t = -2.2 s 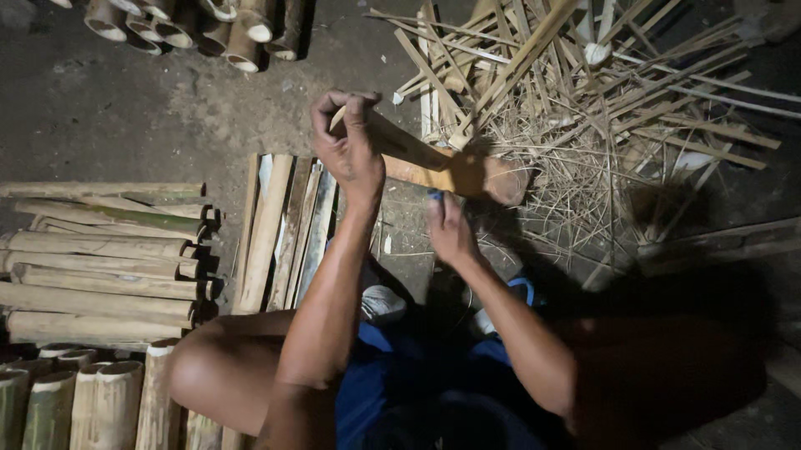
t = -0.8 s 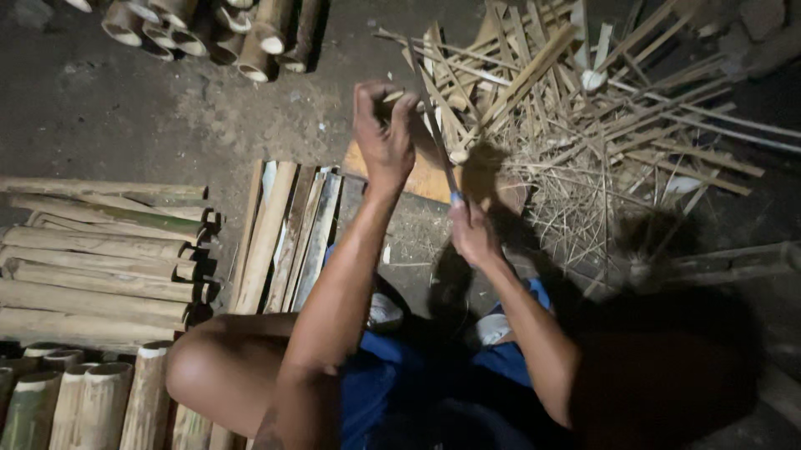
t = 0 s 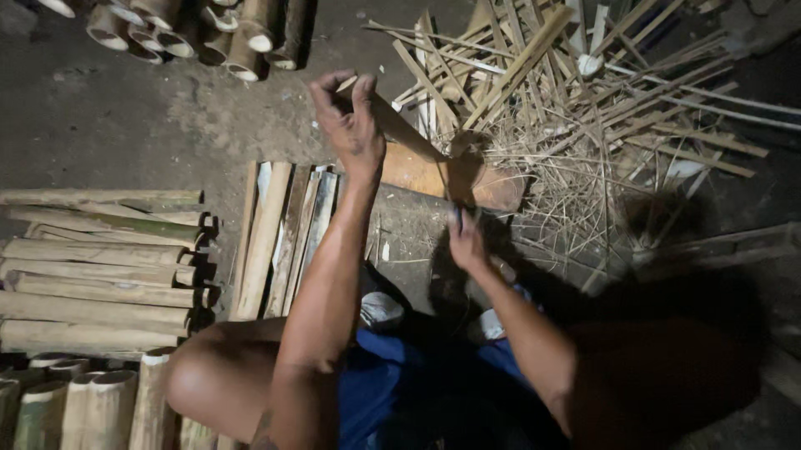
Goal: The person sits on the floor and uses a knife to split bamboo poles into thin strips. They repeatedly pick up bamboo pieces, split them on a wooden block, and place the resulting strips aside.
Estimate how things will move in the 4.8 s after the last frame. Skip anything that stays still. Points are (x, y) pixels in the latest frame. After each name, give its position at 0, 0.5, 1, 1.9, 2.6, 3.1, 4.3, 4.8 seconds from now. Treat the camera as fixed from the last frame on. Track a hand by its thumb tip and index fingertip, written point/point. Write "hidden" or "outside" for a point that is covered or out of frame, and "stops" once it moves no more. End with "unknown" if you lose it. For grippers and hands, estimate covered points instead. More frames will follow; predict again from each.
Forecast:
long knife with blue handle: (444, 185) (543, 179) (472, 192) (448, 189) (443, 176) (458, 187) (337, 199) (270, 247)
pale bamboo slat: (393, 125) (375, 83) (399, 110) (386, 157) (402, 144) (401, 144) (238, 189) (132, 244)
left hand: (363, 81)/(343, 77) (397, 127)/(381, 114) (420, 142)/(411, 134) (323, 120)/(349, 129) (394, 124)/(360, 95) (385, 108)/(350, 91) (301, 226)/(279, 236) (205, 253)/(194, 267)
right hand: (457, 210)/(460, 214) (526, 215)/(521, 231) (482, 228)/(478, 244) (458, 216)/(461, 225) (461, 226)/(463, 231) (467, 217)/(472, 226) (371, 229)/(380, 246) (312, 267)/(326, 277)

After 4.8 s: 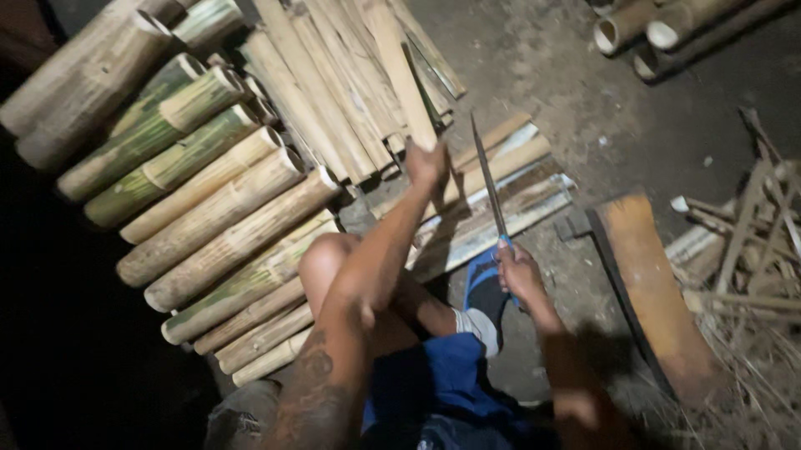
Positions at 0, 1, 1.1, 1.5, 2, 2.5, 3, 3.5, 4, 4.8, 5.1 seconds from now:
long knife with blue handle: (491, 194) (538, 184) (563, 183) (760, 264) outside outside outside outside outside outside outside
pale bamboo slat: (400, 75) (402, 59) stops
wide pale bamboo slat: (482, 172) (493, 172) (523, 145) (662, 142) outside outside outside outside outside outside (795, 361)
left hand: (443, 143)/(421, 141) (476, 200)/(463, 183) (502, 193)/(483, 167) (665, 218)/(668, 170) outside outside outside outside outside outside outside
right hand: (503, 244)/(499, 260) (538, 252)/(534, 265) (555, 257)/(550, 269) (678, 341)/(663, 341) outside outside outside outside outside outside (785, 420)/(800, 421)

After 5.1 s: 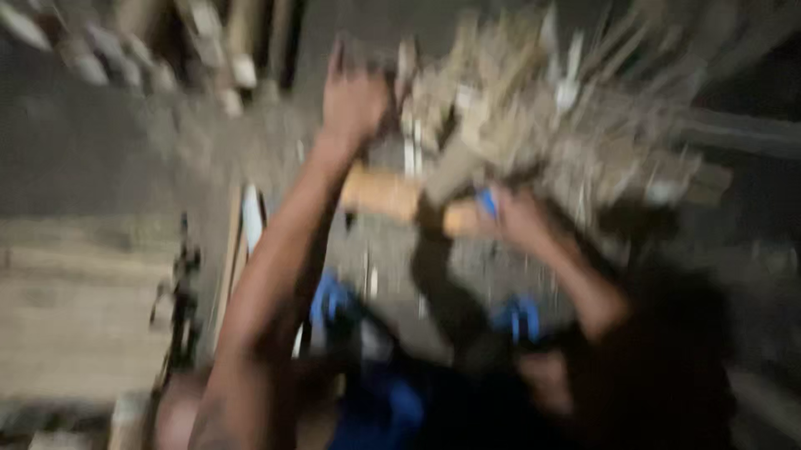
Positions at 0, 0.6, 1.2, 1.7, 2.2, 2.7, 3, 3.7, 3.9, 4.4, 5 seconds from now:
long knife with blue handle: (432, 150) (420, 149) (423, 177) (424, 174) (435, 173) (418, 146) (419, 141) (431, 180) (438, 119) (438, 170) (432, 162)
wide pale bamboo slat: (453, 165) (478, 147) (395, 141) (394, 135) (406, 125) (401, 122) (403, 109) (403, 130) (407, 128) (414, 122) (418, 117)
left hand: (415, 69)/(388, 64) (390, 101)/(383, 95) (367, 118)/(381, 105) (371, 88)/(367, 53) (389, 92)/(360, 42) (384, 100)/(361, 55) (385, 98)/(363, 51) (383, 89)/(358, 41) (394, 83)/(364, 40) (404, 84)/(386, 42) (399, 84)/(391, 49)
right hand: (476, 200)/(488, 190) (477, 211)/(481, 190) (434, 216)/(445, 220) (439, 221)/(450, 201) (456, 223)/(464, 208) (437, 221)/(444, 202) (442, 226)/(449, 210) (452, 223)/(459, 212) (456, 191)/(463, 176) (446, 200)/(452, 185) (449, 227)/(455, 216)

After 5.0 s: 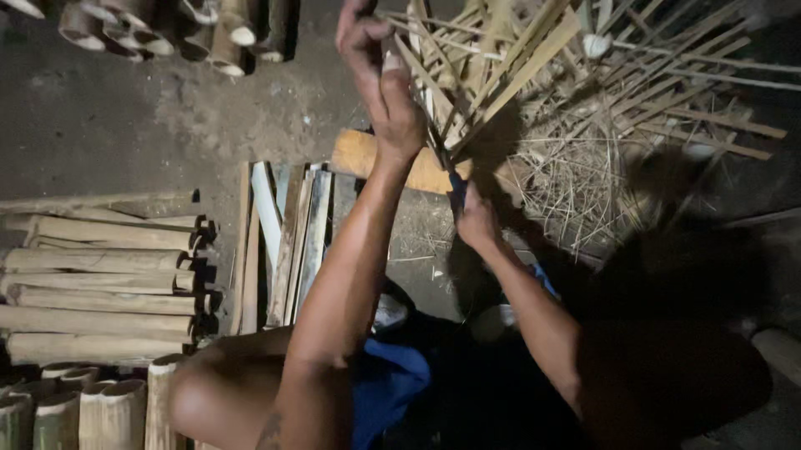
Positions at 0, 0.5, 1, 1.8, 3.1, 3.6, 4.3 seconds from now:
long knife with blue handle: (437, 144) (492, 183) (464, 183) (464, 202) (456, 185) (418, 172) (429, 180)
wide pale bamboo slat: (417, 106) (399, 129) (412, 170) (400, 188) (382, 171) (395, 167) (378, 163)
left hand: (394, 70)/(384, 31) (348, 75)/(361, 54) (384, 128)/(368, 117) (373, 163)/(364, 159) (329, 149)/(313, 112) (392, 147)/(378, 133) (363, 136)/(344, 130)
right hand: (456, 211)/(463, 200) (509, 222)/(518, 214) (485, 240)/(485, 244) (475, 229)/(475, 238) (470, 222)/(472, 239) (444, 237)/(445, 239) (461, 228)/(465, 226)

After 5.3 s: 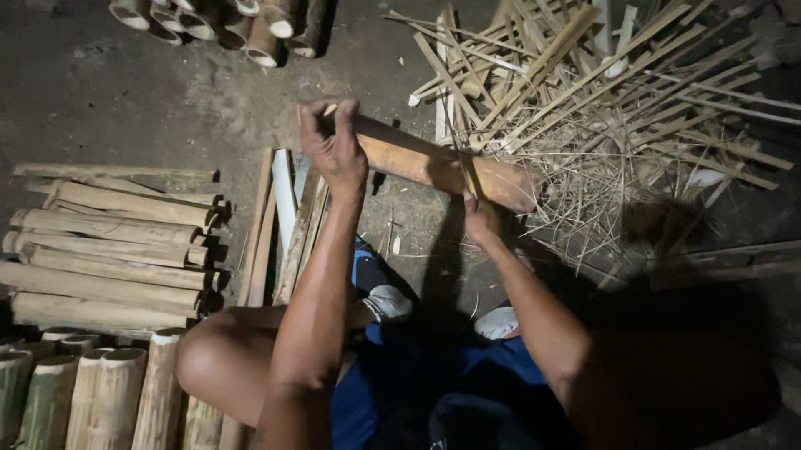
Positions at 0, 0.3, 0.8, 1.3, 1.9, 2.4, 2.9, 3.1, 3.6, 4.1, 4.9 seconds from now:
long knife with blue handle: (464, 169) (468, 177) (475, 197) (475, 196) (451, 182) (455, 181) (473, 177) (468, 199) (467, 187) (458, 178) (397, 186)
wide pale bamboo slat: (394, 138) (389, 130) (338, 109) (406, 123) (409, 146) (405, 150) (400, 146) (407, 137) (415, 134) (406, 120) (251, 122)
left hand: (343, 101)/(337, 107) (338, 87)/(315, 84) (343, 123)/(316, 111) (428, 133)/(417, 127) (333, 92)/(359, 101) (350, 87)/(370, 105) (341, 99)/(344, 94) (392, 113)/(350, 72) (407, 103)/(376, 83) (379, 78)/(335, 67) (315, 159)/(285, 158)
right hand: (463, 198)/(468, 200) (467, 200)/(471, 207) (489, 234)/(487, 256) (485, 236)/(482, 254) (448, 204)/(454, 201) (469, 212)/(472, 213) (483, 214)/(485, 227) (476, 219)/(475, 231) (472, 217)/(480, 222) (459, 213)/(463, 204) (424, 218)/(427, 237)

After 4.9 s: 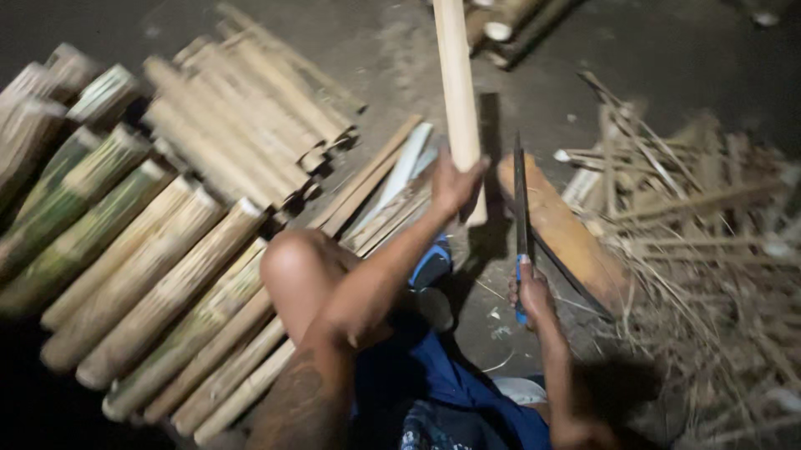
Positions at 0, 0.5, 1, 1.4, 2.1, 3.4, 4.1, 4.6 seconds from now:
long knife with blue handle: (521, 219) (420, 186) (386, 191) (411, 191) (485, 171) (783, 274) (792, 250) (761, 257)
wide pale bamboo slat: (458, 94) (312, 112) (219, 130) (217, 159) (217, 159) (217, 159) (217, 159) hidden
brownish bamboo slat: (394, 215) (394, 215) (394, 215) (408, 205) (435, 140) (732, 313) (737, 296) (721, 284)
left hand: (482, 155)/(455, 138) (371, 156)/(349, 158) (285, 150)/(239, 159) (391, 205)/(386, 200) (422, 183)/(416, 166) (699, 323)/(748, 276) (692, 305)/(728, 257) (672, 304)/(691, 250)
right hand: (525, 261)/(515, 279) (445, 228)/(445, 246) (409, 224)/(412, 241) (431, 237)/(435, 250) (483, 237)/(488, 249) (707, 373)/(746, 348) (738, 361)/(779, 347) (743, 351)/(765, 337)

